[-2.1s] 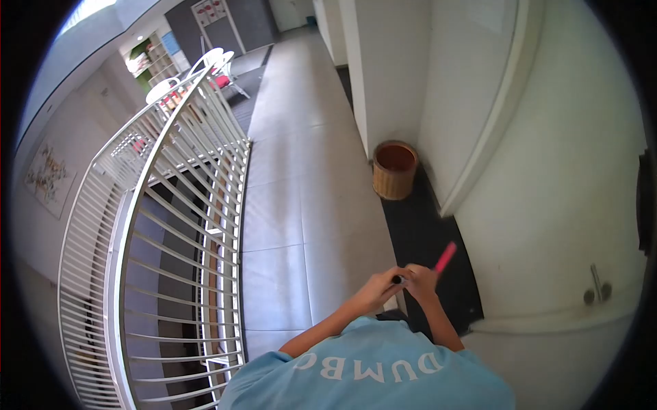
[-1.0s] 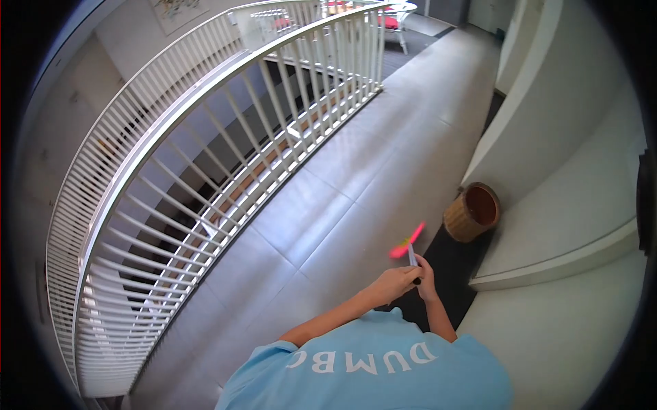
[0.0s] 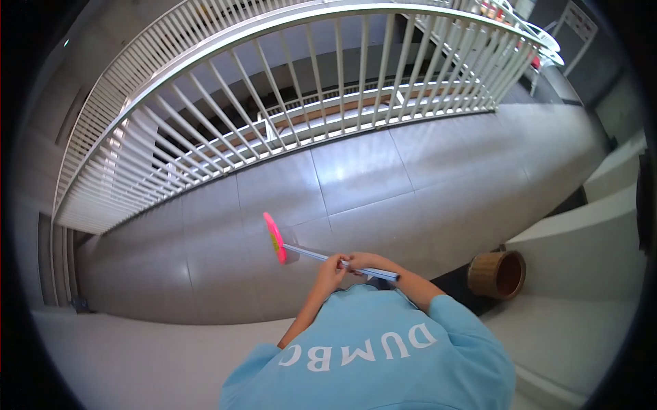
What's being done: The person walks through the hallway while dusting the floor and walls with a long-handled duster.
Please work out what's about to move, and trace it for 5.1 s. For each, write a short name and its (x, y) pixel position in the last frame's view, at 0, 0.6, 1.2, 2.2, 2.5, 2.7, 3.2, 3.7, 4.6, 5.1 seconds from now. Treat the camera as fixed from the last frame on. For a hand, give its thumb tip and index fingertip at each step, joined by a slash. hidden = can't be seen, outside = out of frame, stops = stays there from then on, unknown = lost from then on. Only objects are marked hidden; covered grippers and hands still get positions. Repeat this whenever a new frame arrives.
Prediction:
pink broom with light blue handle: (324, 258) (455, 231) (344, 196) (392, 145) (309, 147) (280, 146) (398, 129) (436, 119) (484, 114) (442, 122)
left hand: (344, 268)/(345, 258) (379, 259)/(385, 251) (338, 192)/(344, 184) (321, 147)/(330, 138) (306, 121)/(313, 114) (298, 120)/(304, 115) (342, 104)/(348, 102) (400, 96)/(406, 95) (457, 80)/(463, 80) (462, 119)/(454, 130)
right hand: (346, 271)/(343, 271) (461, 251)/(462, 250) (364, 207)/(360, 206) (399, 159)/(403, 160) (321, 153)/(320, 155) (300, 149)/(300, 150) (402, 141)/(404, 142) (439, 127)/(440, 128) (487, 120)/(483, 118) (438, 117)/(439, 122)

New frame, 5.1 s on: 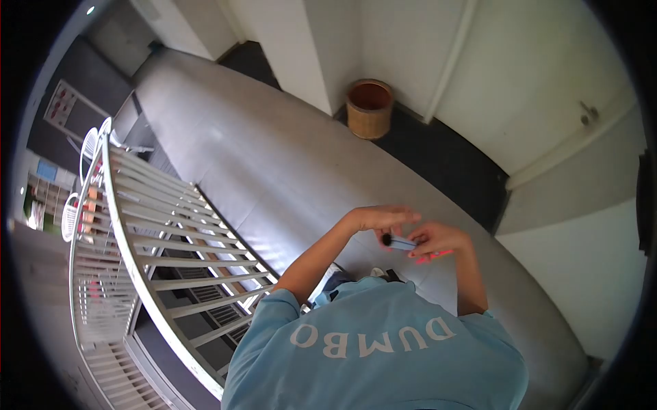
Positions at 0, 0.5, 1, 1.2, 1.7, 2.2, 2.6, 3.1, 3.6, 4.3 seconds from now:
pink broom with light blue handle: (411, 246) (390, 259) (268, 187) (275, 171) (398, 117) (375, 130) (301, 135) (321, 157) (324, 166) (258, 79)
left hand: (416, 219)/(411, 224) (365, 256)/(365, 260) (253, 215)/(253, 216) (259, 207)/(261, 202) (379, 133)/(383, 133) (348, 152)/(348, 154) (300, 165)/(300, 167) (262, 126)/(271, 124) (304, 142)/(305, 138) (247, 72)/(243, 68)
right hand: (414, 254)/(409, 249) (375, 270)/(380, 257) (309, 219)/(306, 210) (324, 216)/(323, 206) (389, 152)/(390, 139) (388, 159)/(383, 153) (336, 153)/(325, 140) (307, 161)/(310, 159) (320, 176)/(328, 179) (262, 99)/(262, 99)

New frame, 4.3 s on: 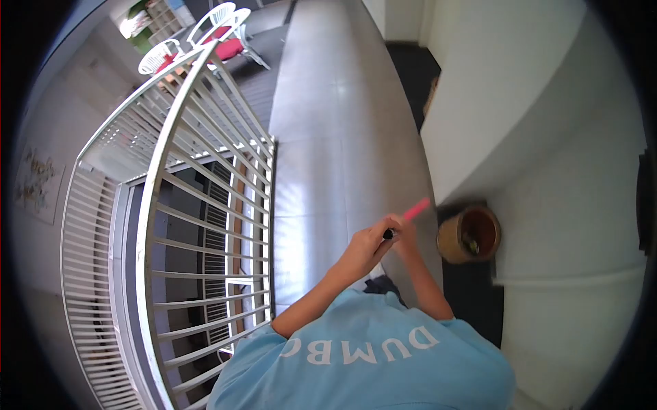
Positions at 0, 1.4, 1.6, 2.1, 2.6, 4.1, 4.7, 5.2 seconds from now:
pink broom with light blue handle: (401, 222) (345, 376) outside (337, 295) (299, 283) (265, 166) (291, 129) (332, 202)
left hand: (393, 239)/(395, 228) outside outside (350, 320)/(348, 318) (315, 335)/(306, 330) (251, 179)/(249, 177) (273, 137)/(273, 133) (312, 186)/(319, 187)
right hand: (386, 224)/(387, 222) (351, 385)/(346, 383) outside (351, 297)/(346, 300) (319, 303)/(318, 305) (267, 187)/(264, 191) (280, 146)/(282, 142) (317, 197)/(326, 198)

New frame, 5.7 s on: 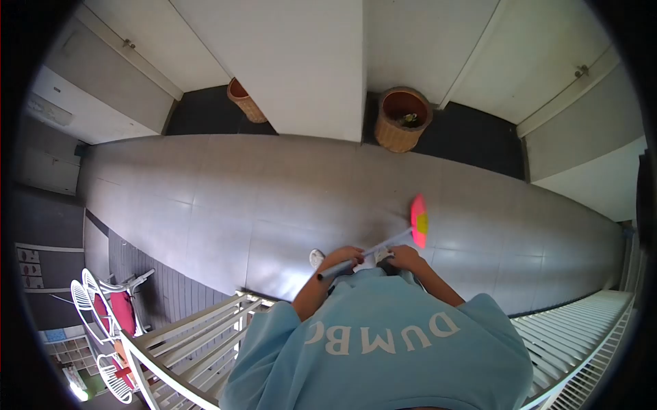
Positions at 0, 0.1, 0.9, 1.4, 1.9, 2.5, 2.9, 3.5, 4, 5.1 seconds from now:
pink broom with light blue handle: (375, 249) (330, 247) (231, 230) (269, 191) (227, 186) (189, 184) (173, 165) (157, 174) (153, 162) (223, 236)
left hand: (360, 257)/(364, 254) (311, 262)/(316, 257) (224, 256)/(224, 242) (256, 206)/(260, 199) (227, 207)/(226, 198) (188, 200)/(188, 200) (172, 177)/(174, 175) (162, 179)/(163, 181) (155, 160)/(160, 159) (195, 226)/(190, 227)
right hand: (387, 262)/(389, 252) (351, 259)/(350, 250) (301, 251)/(303, 246) (233, 71)/(203, 96) (202, 36)/(201, 84) (191, 158)/(194, 161) (174, 162)/(178, 164) (170, 135)/(173, 134) (158, 165)/(163, 169) (217, 227)/(218, 223)

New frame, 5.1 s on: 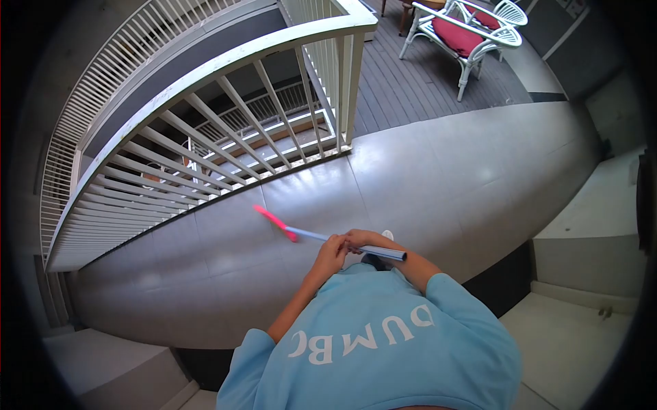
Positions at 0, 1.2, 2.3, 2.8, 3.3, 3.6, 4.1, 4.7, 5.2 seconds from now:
pink broom with light blue handle: (328, 239) (445, 161) (487, 157) (535, 167) (521, 226) (468, 251) (504, 218) (546, 161) (548, 271)
left hand: (343, 249)/(350, 242) (435, 154)/(448, 147) (479, 135)/(488, 133) (502, 133)/(511, 138) (536, 187)/(533, 192) (491, 234)/(481, 241) (513, 189)/(507, 195) (534, 144)/(536, 146) (550, 245)/(545, 250)
right hand: (341, 245)/(345, 249) (454, 174)/(452, 176) (491, 169)/(490, 170) (535, 176)/(533, 175) (530, 229)/(521, 227) (470, 245)/(461, 242) (479, 226)/(476, 225) (521, 209)/(521, 207) (522, 258)/(520, 256)

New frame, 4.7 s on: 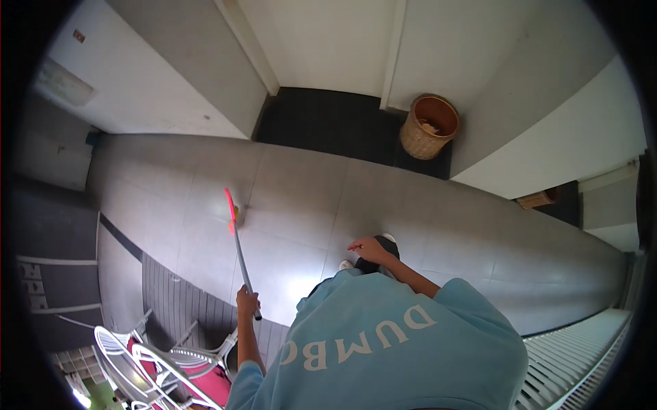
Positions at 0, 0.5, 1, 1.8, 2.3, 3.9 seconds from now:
pink broom with light blue handle: (241, 258) (352, 133) (275, 174) (264, 77) (235, 155) (168, 191)
left hand: (256, 294)/(247, 285) (336, 168)/(335, 162) (275, 209)/(274, 209) (252, 93)/(254, 96) (224, 188)/(227, 188) (186, 201)/(185, 203)
right hand: (355, 249)/(349, 248) (376, 183)/(372, 184) (366, 137)/(363, 142) outside outside (159, 8)/(163, 20)

